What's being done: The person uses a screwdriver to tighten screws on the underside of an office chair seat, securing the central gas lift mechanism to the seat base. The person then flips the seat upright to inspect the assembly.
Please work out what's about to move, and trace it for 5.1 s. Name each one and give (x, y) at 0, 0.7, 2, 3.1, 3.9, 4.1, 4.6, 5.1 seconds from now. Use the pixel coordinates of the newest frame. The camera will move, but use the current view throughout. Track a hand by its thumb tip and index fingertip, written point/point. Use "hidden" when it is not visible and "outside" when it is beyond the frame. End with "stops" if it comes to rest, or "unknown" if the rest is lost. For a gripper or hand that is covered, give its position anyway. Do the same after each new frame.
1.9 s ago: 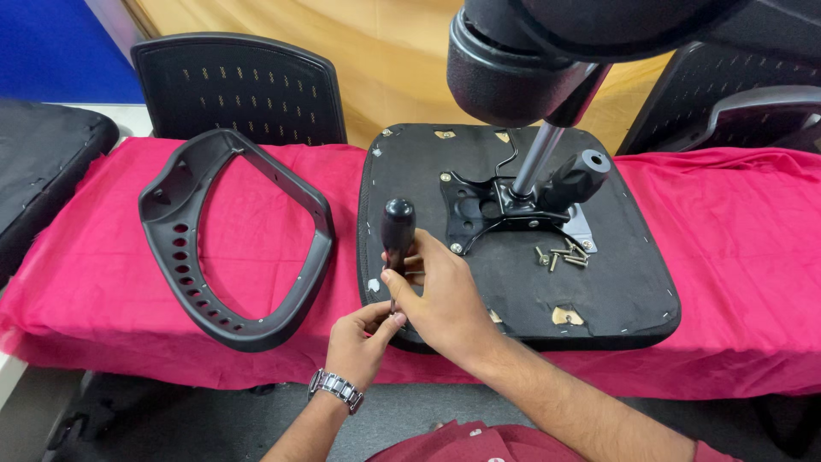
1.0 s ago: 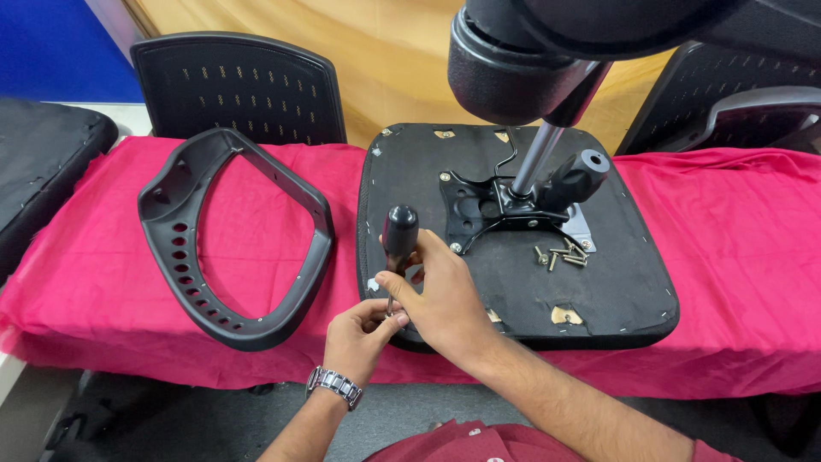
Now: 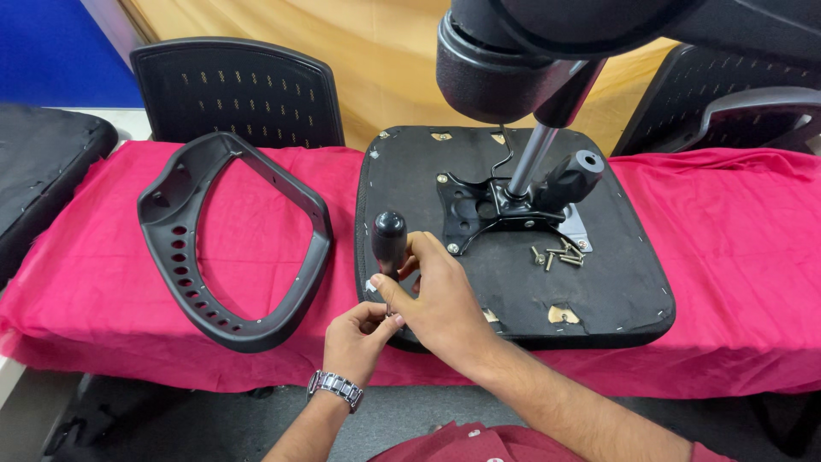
right hand: (377, 280)/(391, 264) (380, 279)/(388, 247) (379, 287)/(391, 264) (385, 280)/(392, 242) (373, 289)/(389, 273) (384, 281)/(392, 252) (383, 285)/(395, 263) (378, 287)/(392, 268)

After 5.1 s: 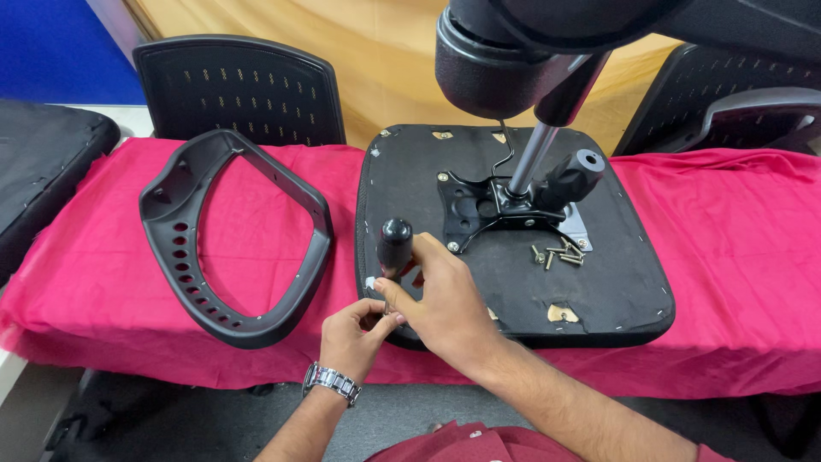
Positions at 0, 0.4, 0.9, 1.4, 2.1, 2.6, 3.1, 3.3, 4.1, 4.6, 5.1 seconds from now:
black-handled screwdriver: (393, 261) (399, 263) (397, 261) (392, 263) (391, 251) (395, 249) (404, 243) (401, 247) (407, 247) (403, 248) (399, 252)
right hand: (379, 285)/(393, 265) (382, 284)/(391, 262) (381, 287)/(389, 259) (379, 286)/(389, 266) (386, 273)/(390, 248) (383, 270)/(391, 257) (391, 267)/(395, 245) (383, 272)/(391, 246) (392, 272)/(396, 238) (384, 277)/(389, 238) (381, 280)/(387, 248)

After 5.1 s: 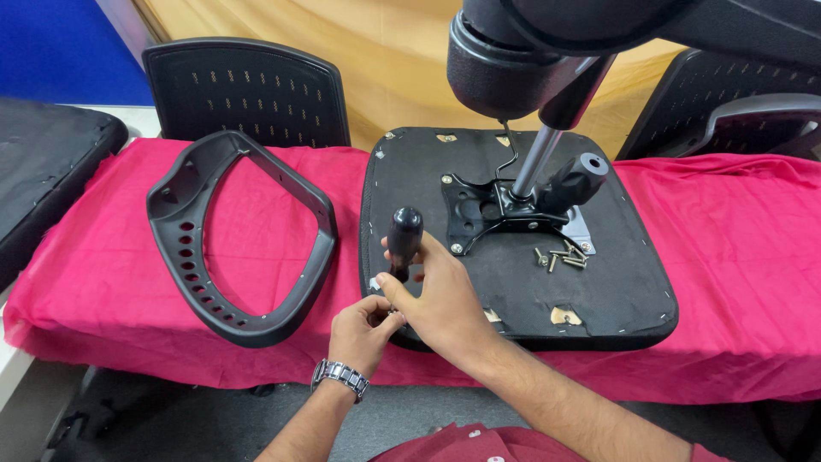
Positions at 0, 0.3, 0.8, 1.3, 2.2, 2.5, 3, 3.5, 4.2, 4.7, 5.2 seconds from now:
black-handled screwdriver: (402, 252) (402, 245) (400, 244) (399, 242) (401, 247) (399, 257) (422, 253) (416, 310) (430, 296) (453, 287) (469, 285)
left hand: (403, 313)/(400, 310) (400, 315)/(399, 305) (401, 314)/(400, 308) (403, 314)/(402, 310) (400, 313)/(398, 305) (393, 310)/(395, 302) (402, 321)/(399, 304) (393, 319)/(392, 308) (407, 304)/(410, 287) (428, 299)/(430, 276) (442, 288)/(442, 274)
right hand: (383, 279)/(389, 247) (389, 270)/(392, 244) (388, 272)/(391, 247) (386, 268)/(388, 249) (388, 274)/(389, 234) (387, 281)/(385, 244) (417, 271)/(418, 256) (404, 319)/(406, 322) (406, 297)/(402, 305) (437, 296)/(431, 297) (451, 292)/(449, 292)

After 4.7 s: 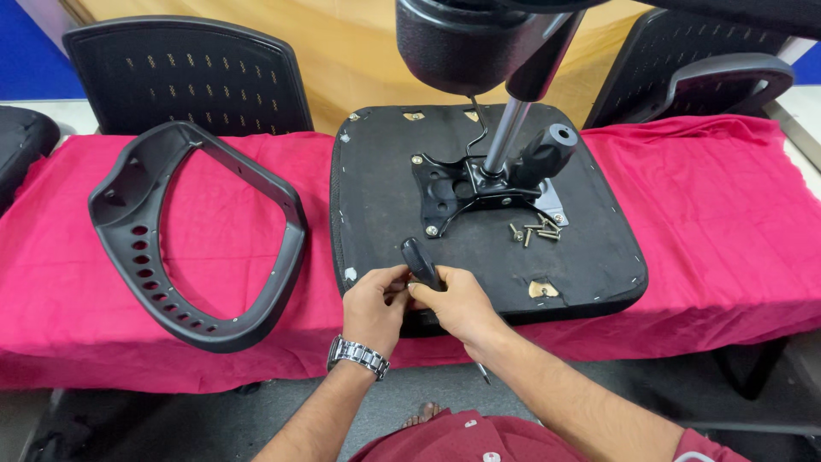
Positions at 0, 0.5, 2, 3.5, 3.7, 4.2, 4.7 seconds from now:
black-handled screwdriver: (428, 277) (444, 274) (632, 177) (591, 167) (588, 167) (593, 171) (588, 166)
left hand: (404, 291)/(405, 268) (417, 278)/(417, 264) (544, 222)/(550, 212) (553, 220)/(549, 210) stops
right hand: (412, 287)/(406, 288) (427, 282)/(425, 282) (621, 164)/(613, 183) (581, 175)/(592, 160) (571, 175)/(589, 156) stops

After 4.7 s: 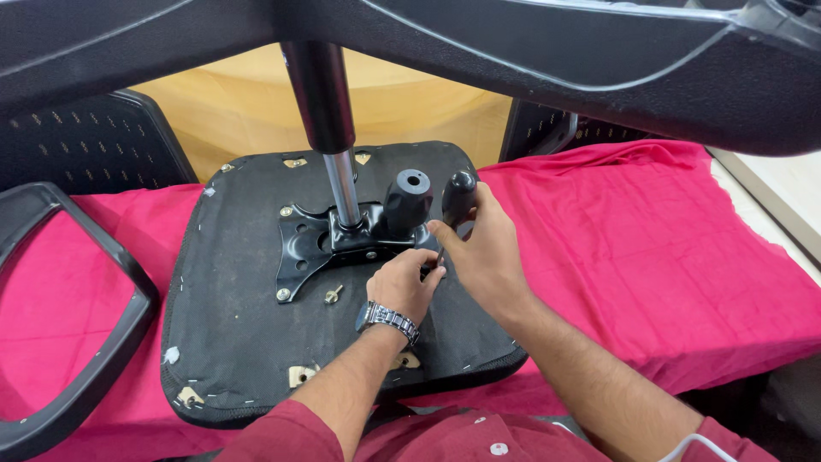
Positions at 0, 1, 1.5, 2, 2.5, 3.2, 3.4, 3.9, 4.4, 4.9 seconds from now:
black-handled screwdriver: (454, 214) (443, 213) (436, 209) (446, 211) (443, 210) (451, 219) (455, 221) (452, 220) (445, 217) (442, 211)
right hand: (435, 227)/(456, 201) (428, 226)/(448, 194) (424, 223)/(442, 186) (429, 224)/(450, 198) (429, 224)/(447, 195) (436, 230)/(450, 200) (427, 225)/(452, 207) (426, 228)/(448, 205) stops

